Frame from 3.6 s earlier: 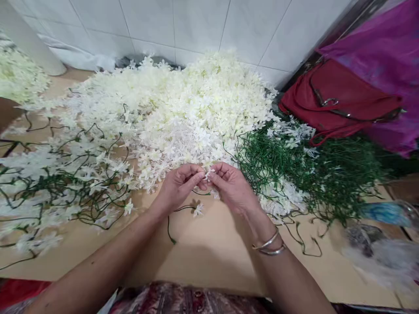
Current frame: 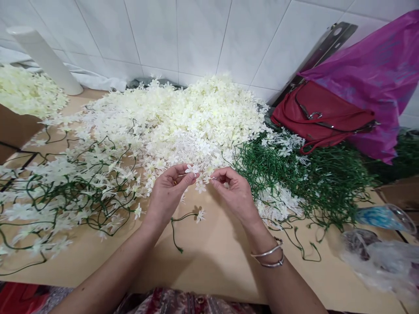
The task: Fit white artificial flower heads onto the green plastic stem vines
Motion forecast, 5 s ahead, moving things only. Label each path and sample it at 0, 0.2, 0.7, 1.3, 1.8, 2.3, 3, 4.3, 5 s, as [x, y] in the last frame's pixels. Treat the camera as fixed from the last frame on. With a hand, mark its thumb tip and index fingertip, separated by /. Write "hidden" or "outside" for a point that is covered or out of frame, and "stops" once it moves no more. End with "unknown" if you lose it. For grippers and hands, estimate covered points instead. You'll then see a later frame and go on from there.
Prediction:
green stem with white blossom: [178, 219] [178, 219] [178, 219] [178, 219] [178, 219] [178, 219] [178, 219] [178, 219] [189, 215]
white flower head: [192, 170] [193, 171] [195, 169] [201, 170] [211, 176] [215, 177] [212, 175] [226, 172] [223, 171]
left hand: [200, 172]/[191, 167] [199, 170]/[192, 170] [197, 167]/[192, 167] [204, 170]/[200, 168] [208, 178]/[211, 172] [208, 180]/[211, 175] [207, 178]/[209, 178] [185, 220]/[187, 213] [190, 210]/[191, 213]
right hand: [212, 180]/[212, 179] [215, 177]/[216, 178] [217, 176]/[220, 172] [216, 174]/[222, 171] [214, 179]/[218, 177] [215, 176]/[222, 170] [213, 176]/[213, 176] [224, 169]/[228, 171] [222, 170]/[225, 171]

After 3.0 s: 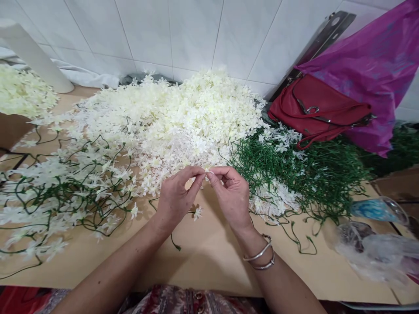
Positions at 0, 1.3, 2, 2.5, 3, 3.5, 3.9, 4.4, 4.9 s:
green stem with white blossom: [174, 240] [174, 240] [184, 212] [161, 192] [177, 185] [183, 225] [170, 220] [180, 222] [186, 215]
white flower head: [208, 173] [222, 169] [219, 168] [218, 169] [198, 186] [195, 203] [206, 189] [199, 190] [200, 189]
left hand: [203, 175]/[205, 175] [182, 218]/[183, 211] [186, 208]/[187, 211] [164, 183]/[161, 185] [169, 172]/[166, 172] [196, 203]/[197, 195] [189, 186]/[186, 188] [196, 192]/[193, 192] [197, 190]/[194, 194]
right hand: [208, 173]/[209, 173] [220, 166]/[224, 168] [218, 167]/[221, 168] [216, 167]/[219, 168] [197, 184]/[197, 186] [194, 200]/[194, 200] [205, 185]/[206, 183] [198, 188]/[201, 188] [199, 188]/[202, 188]

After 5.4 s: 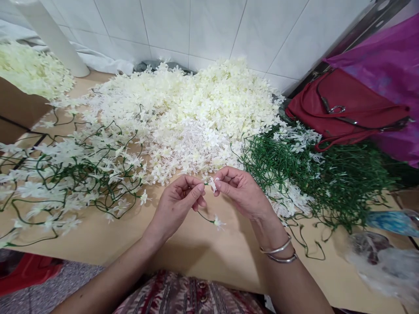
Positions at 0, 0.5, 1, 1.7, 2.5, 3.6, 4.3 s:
white flower head: [212, 183] [210, 188] [207, 192] [210, 193] [205, 192] [205, 194] [208, 191]
left hand: [207, 184]/[203, 190] [207, 190]/[205, 194] [205, 193]/[206, 198] [207, 195]/[208, 197] [204, 194]/[205, 196] stops
right hand: [212, 184]/[214, 183] [207, 189]/[212, 189] [205, 191]/[211, 193] [208, 192]/[213, 193] [204, 190]/[209, 192] [204, 192]/[207, 193] [208, 190]/[210, 190]

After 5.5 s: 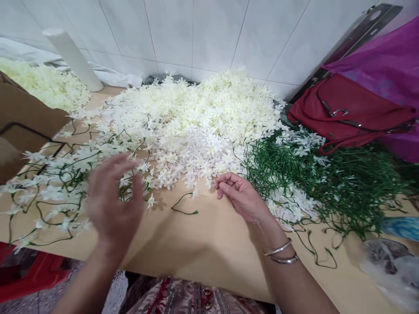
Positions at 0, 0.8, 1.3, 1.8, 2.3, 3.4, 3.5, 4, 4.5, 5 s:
green stem with white blossom: [175, 207] [190, 210] [187, 214] [187, 214] [187, 214] [187, 214] [187, 214] [209, 225] [200, 202] [199, 208]
white flower head: hidden [210, 185] [209, 188] [204, 172] [201, 176] [221, 174] [228, 170] [224, 172] [209, 188] [207, 192]
left hand: [144, 174]/[137, 162] [195, 202]/[201, 202] [206, 189]/[209, 188] [203, 174]/[201, 170] [200, 173]/[197, 175] [202, 184]/[203, 179] [204, 220]/[207, 215] [209, 217]/[209, 223] [200, 188]/[199, 192] [203, 191]/[201, 196]
right hand: [219, 184]/[217, 182] [214, 184]/[209, 187] [209, 187]/[211, 188] [215, 160]/[208, 160] [213, 176]/[213, 179] [220, 174]/[224, 174] [226, 172]/[230, 166] [222, 175]/[224, 173] [208, 188]/[211, 188] [205, 193]/[210, 192]

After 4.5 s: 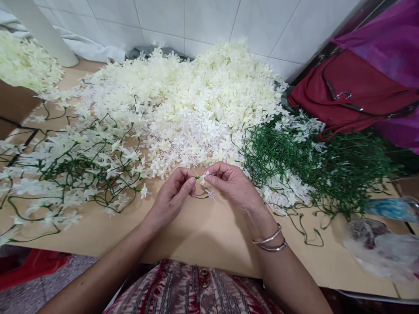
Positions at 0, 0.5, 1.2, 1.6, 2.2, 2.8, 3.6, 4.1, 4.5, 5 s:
green stem with white blossom: [196, 192] [195, 197] [195, 198] [195, 196] [193, 197] [198, 189] [68, 147] hidden hidden hidden
white flower head: [205, 177] [203, 181] [199, 183] [201, 184] [199, 186] [202, 182] [86, 134] hidden hidden hidden
white flower head: hidden hidden hidden hidden hidden hidden hidden hidden [186, 154] [204, 177]
left hand: [196, 177]/[194, 181] [199, 180]/[196, 185] [200, 179]/[196, 181] [200, 181]/[199, 187] [200, 182]/[199, 188] [199, 182]/[199, 188] [110, 152]/[97, 130] [186, 162]/[188, 156] [184, 158]/[188, 153] [204, 178]/[204, 179]
right hand: [205, 177]/[207, 176] [201, 182]/[206, 180] [197, 182]/[199, 180] [200, 183]/[206, 182] [197, 185]/[204, 185] [200, 182]/[205, 182] [214, 166]/[215, 164] [209, 167]/[211, 165] [222, 159]/[220, 158] [213, 152]/[205, 148]

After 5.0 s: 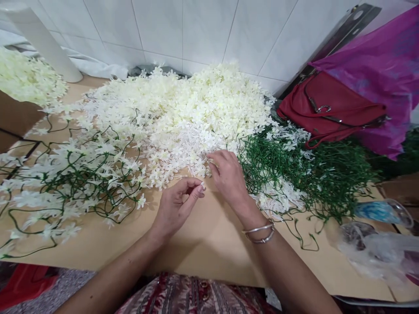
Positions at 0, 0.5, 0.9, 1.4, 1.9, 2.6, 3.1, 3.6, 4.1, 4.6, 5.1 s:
white flower head: [202, 186] [194, 180] [194, 181] [197, 184] [198, 183] [205, 185] [213, 180] [229, 175] [230, 171] stops
bare green plastic stem: hidden hidden hidden hidden hidden hidden hidden hidden hidden [233, 158] [215, 174]
left hand: [202, 187]/[202, 187] [192, 176]/[191, 175] [194, 179]/[194, 176] [197, 183]/[198, 180] [197, 186]/[199, 180] [199, 188]/[198, 187] [193, 178]/[192, 173] [196, 170]/[198, 172] [209, 165]/[212, 165] [222, 155]/[220, 158] [203, 173]/[203, 176]
right hand: [210, 162]/[202, 158] [218, 169]/[215, 171] [201, 184]/[199, 184] [202, 184]/[198, 186] [202, 184]/[200, 187] [205, 184]/[206, 182] [214, 180]/[215, 181] [228, 172]/[231, 173] [230, 171]/[233, 175] [231, 173]/[232, 176] [230, 172]/[231, 172]

